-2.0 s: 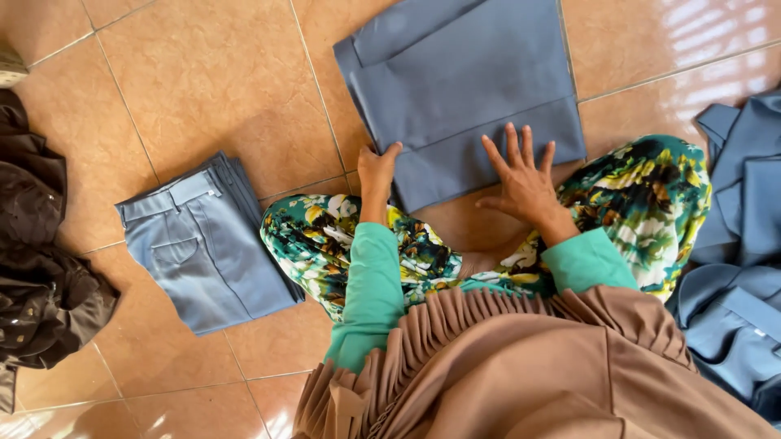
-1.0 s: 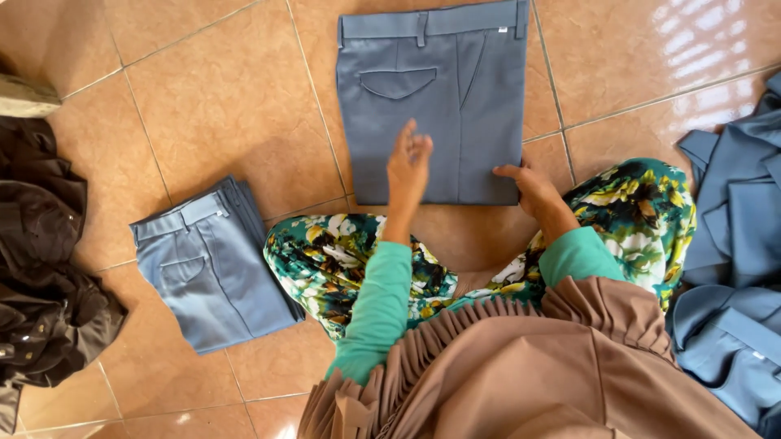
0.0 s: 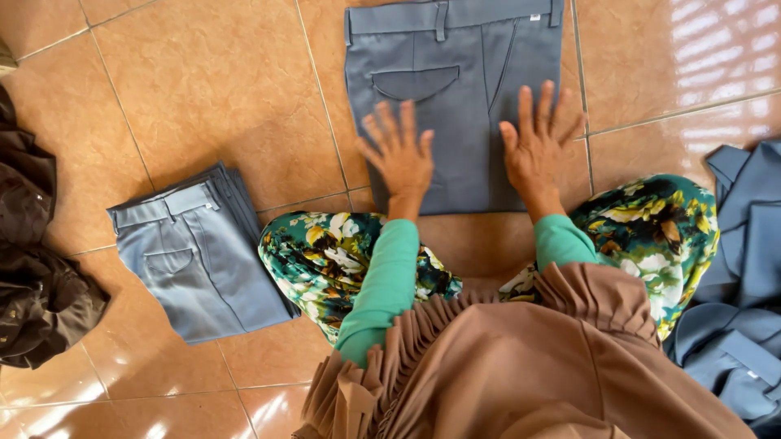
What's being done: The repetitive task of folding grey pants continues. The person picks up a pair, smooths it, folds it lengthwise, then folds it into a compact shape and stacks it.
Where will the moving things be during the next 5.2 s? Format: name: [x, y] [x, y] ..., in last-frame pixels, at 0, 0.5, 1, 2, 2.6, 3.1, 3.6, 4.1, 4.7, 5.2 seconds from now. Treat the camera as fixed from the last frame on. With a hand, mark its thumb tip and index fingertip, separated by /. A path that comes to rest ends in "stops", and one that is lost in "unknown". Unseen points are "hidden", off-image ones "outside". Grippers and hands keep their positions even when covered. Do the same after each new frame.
grey-blue pants: [454, 107] [465, 82] [460, 76] [479, 151] [223, 295] [31, 398] [112, 329] outside [52, 340] [61, 329]
left hand: [430, 132]/[407, 105] [364, 88]/[342, 75] [359, 89]/[345, 97] [423, 129]/[404, 134] [289, 112]/[271, 106] [133, 278]/[125, 284] [185, 272]/[179, 275] [145, 245]/[111, 241] [196, 201]/[174, 193] [171, 212]/[165, 197]
right hand: [502, 126]/[523, 89] [552, 49]/[576, 26] [541, 39]/[569, 16] [545, 121]/[569, 117] [424, 114]/[432, 88] [227, 235]/[236, 207] [261, 262]/[273, 236] [195, 223]/[203, 220] [215, 215]/[191, 197] [201, 209]/[189, 193]

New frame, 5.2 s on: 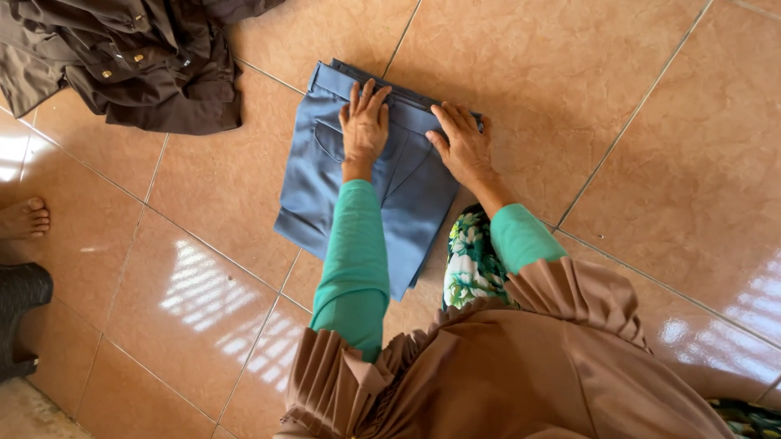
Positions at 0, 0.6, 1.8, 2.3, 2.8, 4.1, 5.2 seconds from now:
left hand: [384, 106]/[388, 88] [399, 103]/[401, 79] outside outside outside outside [698, 224]/[654, 219]
right hand: [430, 132]/[434, 109] [461, 125]/[466, 111] outside outside outside unknown

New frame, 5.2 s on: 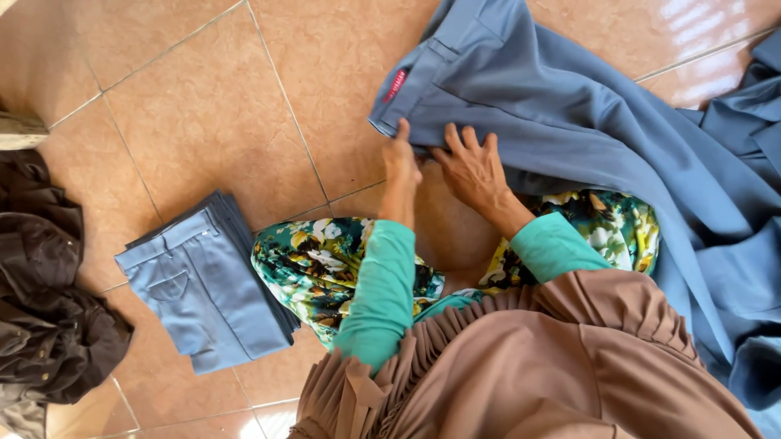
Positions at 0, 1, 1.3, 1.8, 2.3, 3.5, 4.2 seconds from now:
grey-blue pants: [586, 128] [456, 111] [459, 100] [378, 116] [364, 106] [327, 105] [325, 103]
left hand: [404, 110]/[402, 126] [271, 172]/[306, 172] [320, 142]/[336, 148] [225, 184]/[248, 194] [303, 156]/[321, 169] [285, 176]/[280, 196] [262, 165]/[252, 167]
right hand: [448, 163]/[440, 151] [366, 168]/[363, 163] [370, 168]/[367, 170] [402, 172]/[403, 172] [439, 158]/[435, 158] [511, 45]/[522, 41] [481, 40]/[491, 6]

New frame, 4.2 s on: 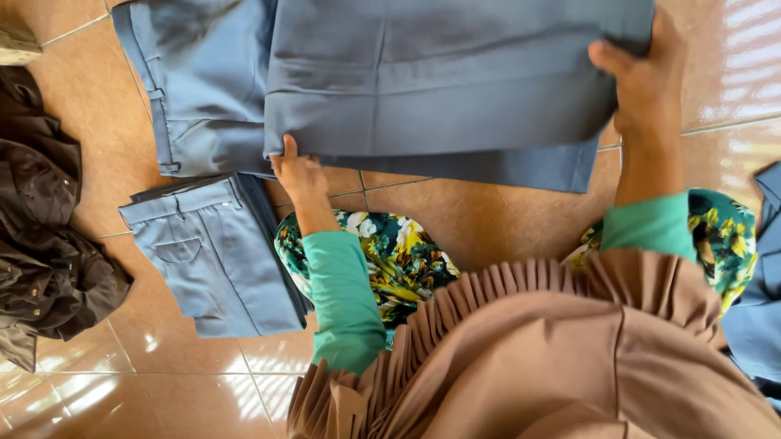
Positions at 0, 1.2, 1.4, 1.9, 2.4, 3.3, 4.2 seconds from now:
grey-blue pants: [384, 85] [385, 102] [390, 101] [384, 105] [379, 126] [379, 125] [384, 120]
left hand: [295, 136]/[283, 136] [329, 178]/[315, 178] [341, 196]/[297, 204] [375, 118]/[352, 94] [439, 129]/[419, 99] [415, 105]/[403, 77] [414, 93]/[392, 69]
right hand: [588, 53]/[612, 15] [592, 112]/[628, 82] [609, 89]/[645, 51] [622, 85]/[640, 62] [549, 101]/[576, 71] [499, 88]/[504, 55] unknown

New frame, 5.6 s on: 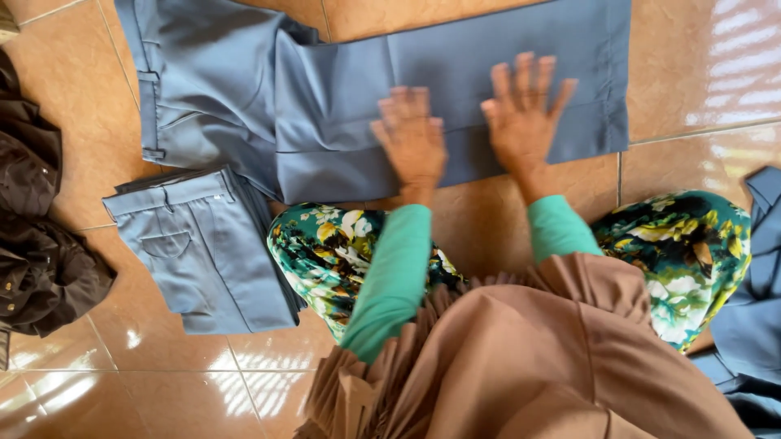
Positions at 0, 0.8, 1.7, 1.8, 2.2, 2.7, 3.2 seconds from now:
grey-blue pants: [372, 112] [382, 105] [488, 92] [488, 93] [435, 84] [420, 103] [418, 100]
left hand: [427, 117]/[407, 90] [417, 131]/[400, 106] [593, 143]/[570, 110] [629, 165]/[610, 118] [384, 93]/[408, 93] [411, 148]/[405, 151] [458, 115]/[451, 84]
right hand: [491, 97]/[505, 63] [535, 89]/[551, 60] [627, 90]/[669, 24] [624, 89]/[672, 14] [427, 100]/[445, 49] [523, 108]/[538, 78] [477, 104]/[483, 71]

